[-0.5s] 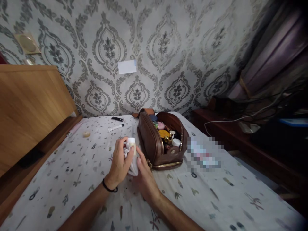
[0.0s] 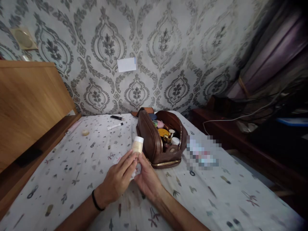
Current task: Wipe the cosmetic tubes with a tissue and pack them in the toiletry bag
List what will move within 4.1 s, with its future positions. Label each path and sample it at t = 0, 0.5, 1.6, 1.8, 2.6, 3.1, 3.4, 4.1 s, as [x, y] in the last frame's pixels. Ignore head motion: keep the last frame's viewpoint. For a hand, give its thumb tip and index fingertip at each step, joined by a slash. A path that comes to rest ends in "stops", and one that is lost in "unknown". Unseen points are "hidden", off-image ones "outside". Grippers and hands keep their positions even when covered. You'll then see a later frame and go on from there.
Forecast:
white tissue: [136, 171] [133, 179] [109, 131] [114, 133] [114, 153] [115, 180] [129, 186] [114, 159]
cream tube with white cap: [138, 148] [133, 151] [117, 131] [118, 131] [119, 149] [128, 167] [127, 169] [124, 172]
left hand: [133, 169]/[141, 159] [135, 167]/[137, 170] [121, 138]/[117, 132] [120, 136]/[117, 134] [116, 151]/[120, 146] [109, 166]/[127, 157] [131, 168]/[137, 166] [112, 148]/[115, 151]
right hand: [138, 154]/[135, 152] [139, 152]/[136, 145] [137, 156]/[132, 154] [136, 156]/[130, 155] [134, 158]/[132, 150] [132, 160]/[131, 153] [124, 170]/[121, 165] [126, 169]/[120, 162]

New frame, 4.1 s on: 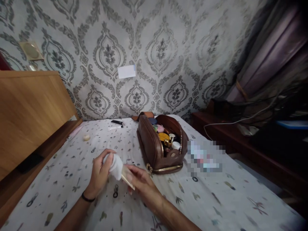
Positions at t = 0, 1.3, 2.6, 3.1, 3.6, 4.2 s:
cream tube with white cap: [124, 178] [123, 171] [127, 167] [121, 167] [126, 162] [124, 169]
left hand: [112, 153]/[115, 156] [118, 160]/[122, 163] [116, 156]/[117, 163] unknown
right hand: [127, 175]/[120, 168] [121, 182]/[117, 172] [135, 165]/[136, 162] [126, 175]/[132, 171] [125, 174]/[129, 173] [122, 182]/[128, 180]

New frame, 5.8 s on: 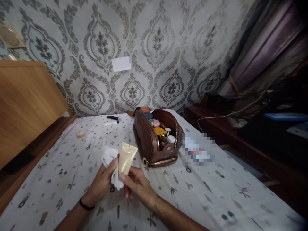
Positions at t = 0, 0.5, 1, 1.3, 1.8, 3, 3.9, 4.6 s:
white tissue: [112, 165] [114, 167] [133, 161] [152, 138] [153, 143] stops
cream tube with white cap: [126, 162] [129, 161] [161, 162] [209, 129] [186, 104] [147, 113] [144, 114] [145, 115]
left hand: [121, 160]/[127, 161] [122, 164]/[124, 161] [140, 160]/[143, 153] [152, 136]/[163, 131] [152, 141]/[159, 131] [151, 140]/[157, 133] stops
right hand: [119, 173]/[115, 176] [123, 170]/[129, 179] [172, 158]/[165, 166] [232, 127]/[217, 140] [199, 102]/[191, 110] [148, 111]/[150, 114] [146, 112]/[145, 113] [147, 113]/[146, 117]

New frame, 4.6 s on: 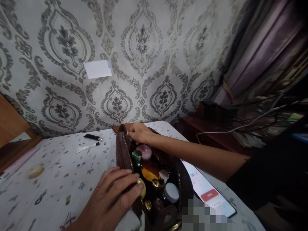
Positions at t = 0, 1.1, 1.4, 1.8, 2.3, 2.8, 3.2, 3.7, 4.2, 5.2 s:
white tissue: [130, 222] [110, 230] [90, 133] [105, 138] [102, 150] [43, 170] [42, 165] [33, 157] [54, 160] [68, 184]
black tube with silver cap: [93, 137] [93, 137] [93, 137] [93, 137] [84, 145] [60, 176] [60, 193] [53, 186] [53, 186] hidden
left hand: [126, 202]/[142, 187] [116, 220]/[128, 176] [90, 138]/[91, 136] [105, 141]/[104, 137] [94, 153]/[101, 150] [51, 168]/[62, 160] [52, 166]/[57, 170] [33, 165]/[34, 162] [44, 168]/[48, 161] [50, 191]/[71, 174]
right hand: [130, 134]/[130, 140] [131, 132]/[133, 139] [137, 128]/[142, 137] [147, 134]/[165, 154] unknown

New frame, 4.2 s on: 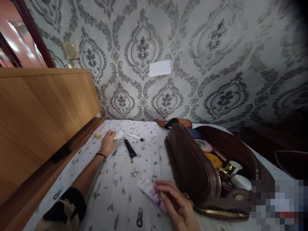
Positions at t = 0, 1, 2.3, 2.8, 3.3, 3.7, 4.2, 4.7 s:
white tissue: [118, 135] [131, 153] [153, 175] [147, 167] [145, 153] [125, 145] [101, 128] [109, 141]
black tube with silver cap: [130, 150] hidden [170, 197] [158, 182] [151, 160] [130, 172] stops
pale pink tube with silver cap: [99, 128] [99, 128] [99, 128] [99, 128] [99, 128] [99, 128] [107, 131] [118, 134]
left hand: [114, 137]/[115, 134] [121, 153]/[132, 147] [162, 168]/[162, 168] [158, 156]/[156, 167] [149, 159]/[144, 160] [125, 145]/[126, 143] [103, 132]/[100, 130] [116, 137]/[112, 145]
right hand: [160, 191]/[154, 190] [160, 192]/[153, 193] [160, 213]/[154, 204] [153, 204]/[147, 189] [163, 191]/[157, 186] [161, 192]/[156, 191] unknown

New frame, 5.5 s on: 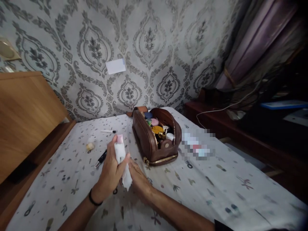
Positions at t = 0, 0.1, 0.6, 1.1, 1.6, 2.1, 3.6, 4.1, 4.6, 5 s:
white tissue: [122, 161] [120, 157] [111, 145] [116, 158] [92, 161] [103, 165] [96, 148] [95, 150] [119, 160] [102, 153]
pale pink tube with silver cap: [121, 148] [119, 158] [122, 161] [116, 151] [108, 169] [113, 160] [113, 159] [114, 164] [115, 154] [113, 166]
left hand: [127, 152]/[120, 139] [124, 147]/[121, 140] [112, 138]/[121, 146] [125, 154]/[126, 155] [92, 144]/[103, 151] [106, 148]/[117, 146] [102, 142]/[102, 147] [95, 142]/[101, 144] [123, 156]/[123, 151] [107, 147]/[109, 147]
right hand: [127, 156]/[115, 157] [126, 157]/[115, 162] [128, 153]/[119, 173] [123, 160]/[119, 164] [117, 170]/[113, 178] [118, 170]/[115, 168] [127, 157]/[119, 153] [114, 182]/[113, 157] [121, 171]/[120, 151] [121, 177]/[114, 163]

